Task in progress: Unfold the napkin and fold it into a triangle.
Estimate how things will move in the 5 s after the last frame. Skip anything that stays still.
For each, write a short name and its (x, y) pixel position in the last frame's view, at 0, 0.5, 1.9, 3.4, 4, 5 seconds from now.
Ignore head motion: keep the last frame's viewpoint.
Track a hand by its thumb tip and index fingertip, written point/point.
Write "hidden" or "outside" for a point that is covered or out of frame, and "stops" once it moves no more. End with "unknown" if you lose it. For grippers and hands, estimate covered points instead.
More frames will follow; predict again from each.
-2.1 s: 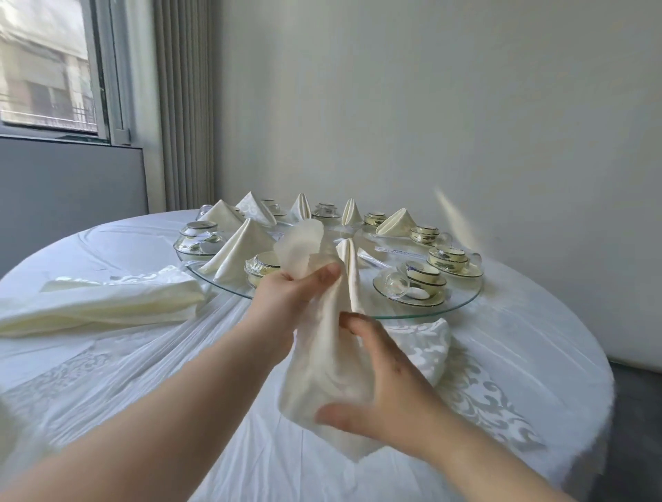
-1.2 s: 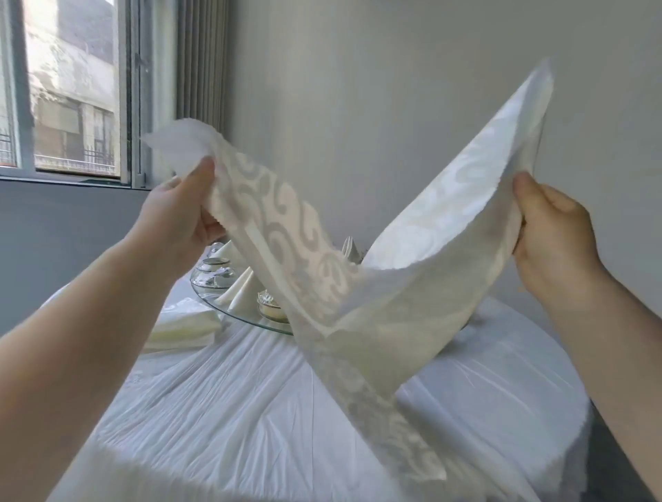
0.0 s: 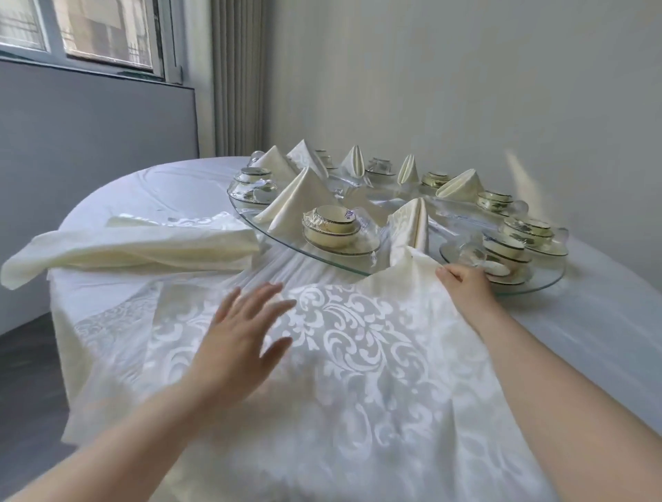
cream patterned cloth napkin: (331, 388) (348, 416) (379, 427) (403, 468) (422, 433) (389, 427)
left hand: (296, 327)/(292, 306) (339, 395)/(352, 327) (362, 377)/(354, 349) outside (406, 382)/(372, 404) outside/(339, 430)
right hand: (435, 269)/(440, 287) (445, 340)/(463, 330) outside outside/(503, 455) outside (419, 393)/(430, 394)

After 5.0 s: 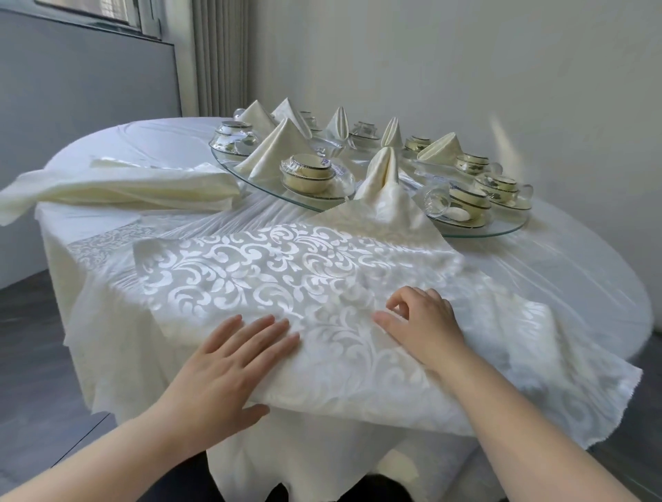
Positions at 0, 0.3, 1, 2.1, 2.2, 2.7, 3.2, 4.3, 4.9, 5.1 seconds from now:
cream patterned cloth napkin: (346, 326) (338, 320) (304, 333) (327, 279) (330, 274) (348, 273) (351, 273) (327, 304) (349, 327) (364, 332)
left hand: (255, 438)/(302, 322) (254, 376)/(274, 313) (175, 346)/(191, 329) (305, 269)/(315, 239) (301, 270)/(315, 238) (336, 274)/(323, 267) (340, 326)/(340, 344) (312, 374)/(315, 353) (387, 408)/(372, 370) (405, 392)/(388, 394)
right hand: (374, 301)/(384, 304) (405, 273)/(413, 284) (375, 262)/(383, 271) (376, 208)/(385, 197) (368, 237)/(370, 221) (408, 347)/(394, 325) (415, 348)/(403, 341) (597, 399)/(576, 389) outside outside

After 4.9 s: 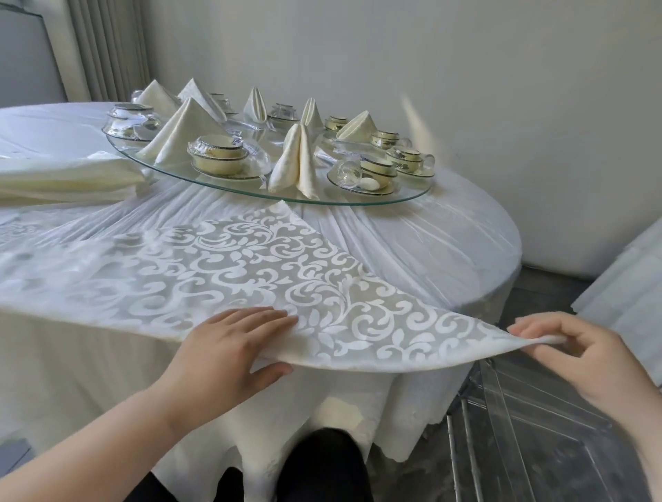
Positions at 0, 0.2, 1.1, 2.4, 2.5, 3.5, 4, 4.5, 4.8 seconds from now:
cream patterned cloth napkin: (259, 285) (271, 285) (238, 276) (239, 273) (239, 272) (222, 264) (224, 270) (230, 274) (233, 288)
left hand: (300, 347)/(292, 324) (312, 330)/(308, 342) (219, 267)/(261, 260) (271, 298)/(262, 293) (269, 293)/(267, 276) (214, 371)/(230, 311) outside/(4, 279) outside outside
right hand: (538, 352)/(510, 342) (570, 366)/(537, 346) (298, 211)/(302, 211) (262, 272)/(252, 256) (279, 264)/(269, 246) (230, 325)/(229, 293) (231, 365)/(206, 329) (284, 327)/(252, 316) (322, 350)/(294, 345)

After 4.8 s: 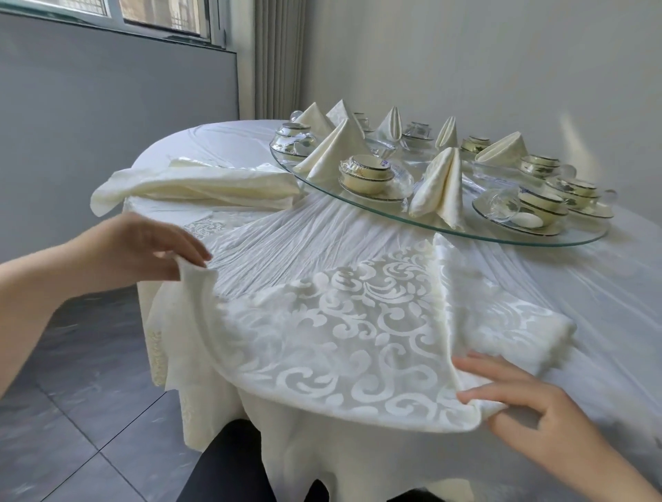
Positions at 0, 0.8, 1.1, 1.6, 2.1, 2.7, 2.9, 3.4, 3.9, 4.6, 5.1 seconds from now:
cream patterned cloth napkin: (398, 331) (437, 323) (438, 322) (435, 323) (455, 321) (438, 324) (435, 323) (435, 325) (431, 314) (432, 315) (428, 323)
left hand: (195, 291)/(211, 274) (406, 241)/(405, 240) (422, 243)/(413, 238) (425, 232)/(414, 221) (457, 338)/(432, 311) (437, 352)/(440, 295) (435, 351)/(438, 296) (438, 332)/(433, 338) (478, 403)/(446, 378) (480, 403)/(450, 383) (412, 324)/(402, 273)
right hand: (489, 433)/(455, 415) (457, 420)/(456, 389) (473, 401)/(453, 394) (457, 430)/(454, 385) (507, 390)/(465, 360) (432, 285)/(447, 292) (436, 283)/(446, 293) (449, 278)/(437, 293) (446, 314)/(434, 289) (457, 288)/(446, 267) (428, 311)/(412, 287)

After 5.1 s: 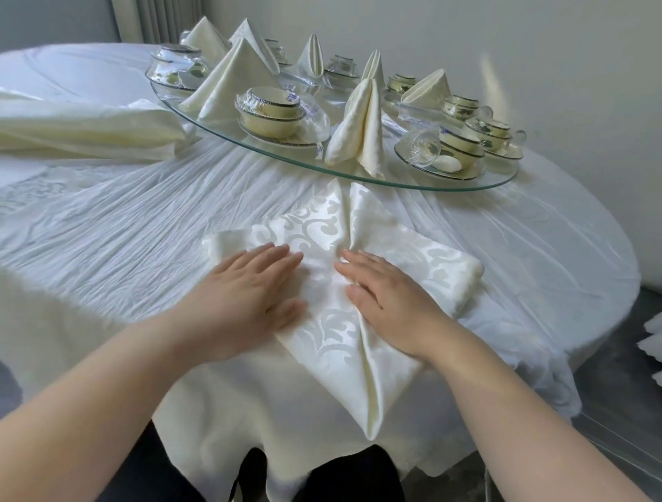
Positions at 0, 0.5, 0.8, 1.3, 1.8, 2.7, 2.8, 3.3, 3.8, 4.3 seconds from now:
cream patterned cloth napkin: (341, 290) (347, 288) (351, 291) (353, 284) (386, 285) (317, 300) (323, 298) (328, 289) (330, 297) (329, 257)
left hand: (311, 302)/(310, 234) (275, 262)/(267, 202) (322, 404)/(335, 322) (351, 373)/(380, 331) (409, 190)/(352, 239) (319, 202)/(317, 209) (318, 205)/(314, 212) (316, 202)/(309, 202) (211, 254)/(211, 232) (204, 211)/(208, 207)
right hand: (341, 276)/(325, 249) (355, 266)/(345, 241) (405, 293)/(392, 290) (387, 379)/(354, 331) (466, 234)/(499, 280) (356, 224)/(366, 225) (352, 225)/(362, 226) (362, 216)/(362, 212) (420, 275)/(417, 255) (429, 247)/(430, 243)

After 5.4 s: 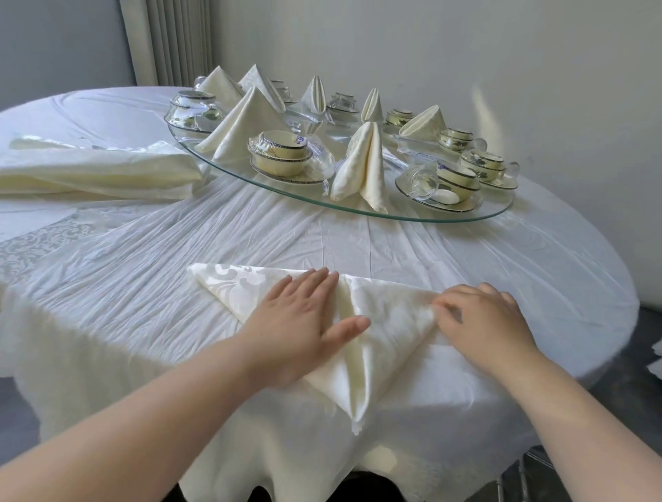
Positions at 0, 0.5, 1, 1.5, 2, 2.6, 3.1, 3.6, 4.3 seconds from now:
cream patterned cloth napkin: (341, 321) (341, 326) (345, 332) (338, 330) (332, 326) (342, 331) (336, 171) (322, 296) (318, 304)
left hand: (381, 313)/(342, 253) (367, 327)/(341, 266) (360, 336)/(342, 265) (362, 335)/(344, 260) (260, 276)/(259, 242) (256, 297)/(252, 286) (233, 156)/(233, 163) (243, 313)/(281, 263) (308, 264)/(295, 273)
right hand: (434, 296)/(424, 303) (349, 287)/(336, 259) (425, 288)/(421, 262) (335, 287)/(316, 263) (333, 286)/(315, 266) (391, 308)/(389, 296) (425, 208)/(422, 212) (364, 300)/(359, 293) (322, 283)/(307, 254)

